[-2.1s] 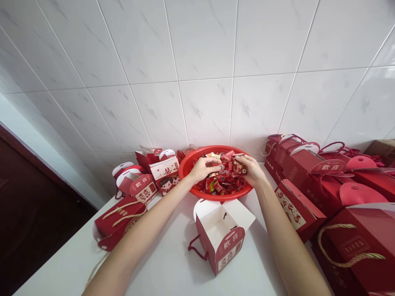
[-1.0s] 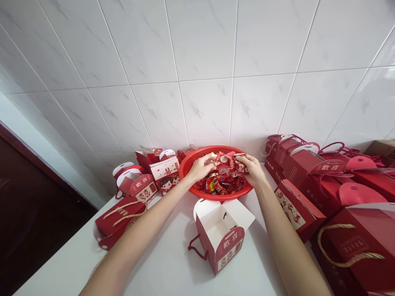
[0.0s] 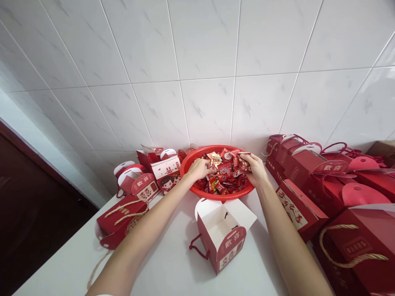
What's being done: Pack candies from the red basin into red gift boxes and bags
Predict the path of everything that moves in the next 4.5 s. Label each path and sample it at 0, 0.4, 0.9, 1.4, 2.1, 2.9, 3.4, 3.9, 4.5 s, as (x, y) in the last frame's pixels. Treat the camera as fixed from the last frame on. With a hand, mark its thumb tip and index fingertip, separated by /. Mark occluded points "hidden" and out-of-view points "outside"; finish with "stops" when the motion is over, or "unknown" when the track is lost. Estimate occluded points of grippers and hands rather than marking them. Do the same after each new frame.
handful of red wrapped candies: (243, 164) (243, 164) (238, 167) (238, 166) (250, 179) (263, 172) (266, 172) (260, 173) (258, 172)
red candy packet with white emblem: hidden hidden (218, 160) (215, 157) (217, 238) stops
left hand: (215, 171)/(208, 171) (212, 165)/(213, 160) (220, 156)/(222, 157) (219, 158)/(216, 158) (207, 178)/(211, 174) (213, 183)/(209, 183) (196, 180)/(199, 179) (203, 193)/(202, 185) (216, 176)/(208, 171)
right hand: (239, 155)/(240, 154) (238, 156)/(238, 155) (232, 159)/(232, 158) (231, 161)/(229, 161) (243, 174)/(241, 171) (258, 167)/(255, 166) (257, 166)/(254, 166) (251, 169)/(248, 169) (250, 168)/(248, 168)

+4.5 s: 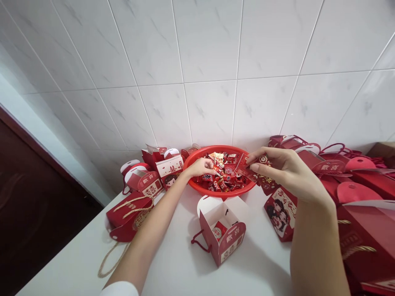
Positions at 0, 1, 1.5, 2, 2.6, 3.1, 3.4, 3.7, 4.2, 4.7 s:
red gift box with red cord handles: (222, 230) (222, 230) (224, 234) (233, 293) (223, 275) (229, 227) (229, 227) (227, 228) (223, 228) (221, 233)
handful of red wrapped candies: (257, 169) (256, 171) (244, 184) (244, 188) (244, 189) (239, 188) (236, 199) (232, 196) (219, 228) (219, 228)
bright red wrapped candy: (217, 173) (221, 183) (212, 232) (224, 264) (226, 228) (226, 228) (226, 228) hidden hidden hidden
left hand: (218, 175)/(210, 169) (225, 185)/(220, 189) (214, 239)/(216, 245) (223, 257)/(241, 263) (212, 234)/(215, 233) (209, 209)/(223, 208) (211, 210)/(220, 208) (211, 210)/(221, 207) (208, 213)/(224, 203) (208, 225)/(221, 206)
right hand: (250, 166)/(247, 166) (247, 165)/(246, 166) (239, 190)/(238, 190) (241, 196)/(238, 196) (239, 196)/(237, 199) (235, 191)/(234, 193) (228, 207)/(228, 210) (222, 201)/(219, 202) (234, 196)/(236, 194) (224, 234)/(219, 225)

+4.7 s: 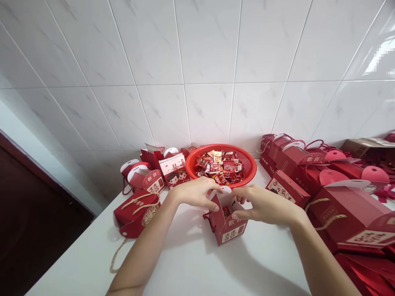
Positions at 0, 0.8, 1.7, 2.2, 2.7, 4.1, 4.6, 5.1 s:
red gift box with red cord handles: (227, 219) (221, 220) (224, 221) (239, 223) (237, 219) hidden hidden hidden
red gift box with tan rope handles: (136, 213) (136, 213) (136, 213) (136, 213) (136, 213) (136, 213) (136, 213) (169, 210)
left hand: (217, 211)/(226, 196) (216, 209)/(215, 198) (220, 224)/(229, 206) (232, 200)/(240, 175) (252, 254)/(261, 184) (225, 181)/(235, 166) (173, 162)/(175, 152) unknown
right hand: (233, 215)/(228, 209) (230, 235)/(225, 207) (239, 199)/(244, 213) (247, 197)/(243, 193) (247, 201)/(242, 200) (392, 173)/(392, 170) unknown

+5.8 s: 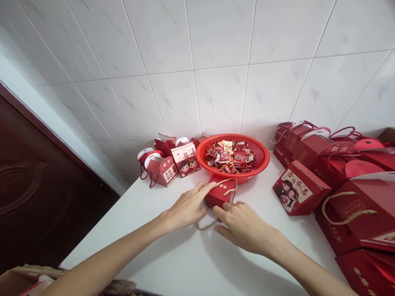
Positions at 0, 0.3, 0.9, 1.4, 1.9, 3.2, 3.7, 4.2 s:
red gift box with tan rope handles: (220, 194) (215, 206) (218, 209) (220, 212) (226, 228) (239, 203) stops
left hand: (203, 206)/(216, 184) (192, 201)/(210, 190) (200, 196)/(215, 201) (204, 199)/(211, 207) (212, 231)/(220, 214) (223, 204)/(216, 201) unknown
right hand: (218, 224)/(219, 220) (234, 209)/(237, 212) (234, 200)/(229, 200) (228, 194)/(227, 197) (240, 190)/(235, 197) (249, 168)/(249, 162) (246, 145)/(246, 149) (240, 149)/(240, 151)

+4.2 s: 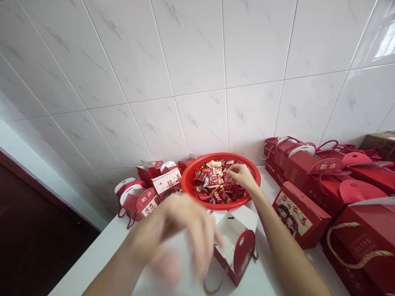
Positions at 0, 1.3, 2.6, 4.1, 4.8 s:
right hand: (228, 173)/(228, 176) (222, 177)/(224, 181) (233, 165)/(232, 164) (233, 168)/(234, 163) (233, 169)/(234, 163)

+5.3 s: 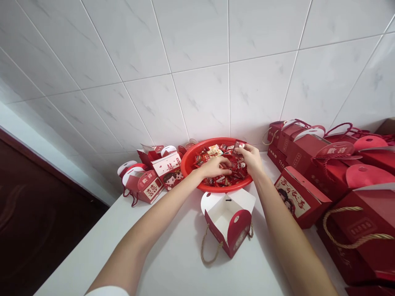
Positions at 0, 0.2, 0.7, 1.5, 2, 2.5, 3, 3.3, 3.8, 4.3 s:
handful of red and white wrapped candies: (239, 149) (238, 149) (238, 150) (241, 148) (240, 149) (239, 151) (237, 152) (236, 152) (233, 153) (233, 157)
left hand: (232, 172)/(232, 168) (232, 179)/(235, 175) (219, 148)/(223, 143) (229, 186)/(234, 181) (229, 183)/(231, 178) (229, 178)/(230, 179) (230, 157)/(225, 161) (226, 150)/(222, 157) (220, 151)/(217, 141) (226, 158)/(229, 156)
right hand: (235, 149)/(236, 149) (234, 150)/(235, 149) (233, 149)/(236, 149) (236, 144)/(241, 145) (235, 145)/(239, 145) (234, 145)/(238, 145) (234, 146)/(237, 146) (232, 147)/(236, 146) (226, 151)/(232, 149) (228, 148)/(229, 150)

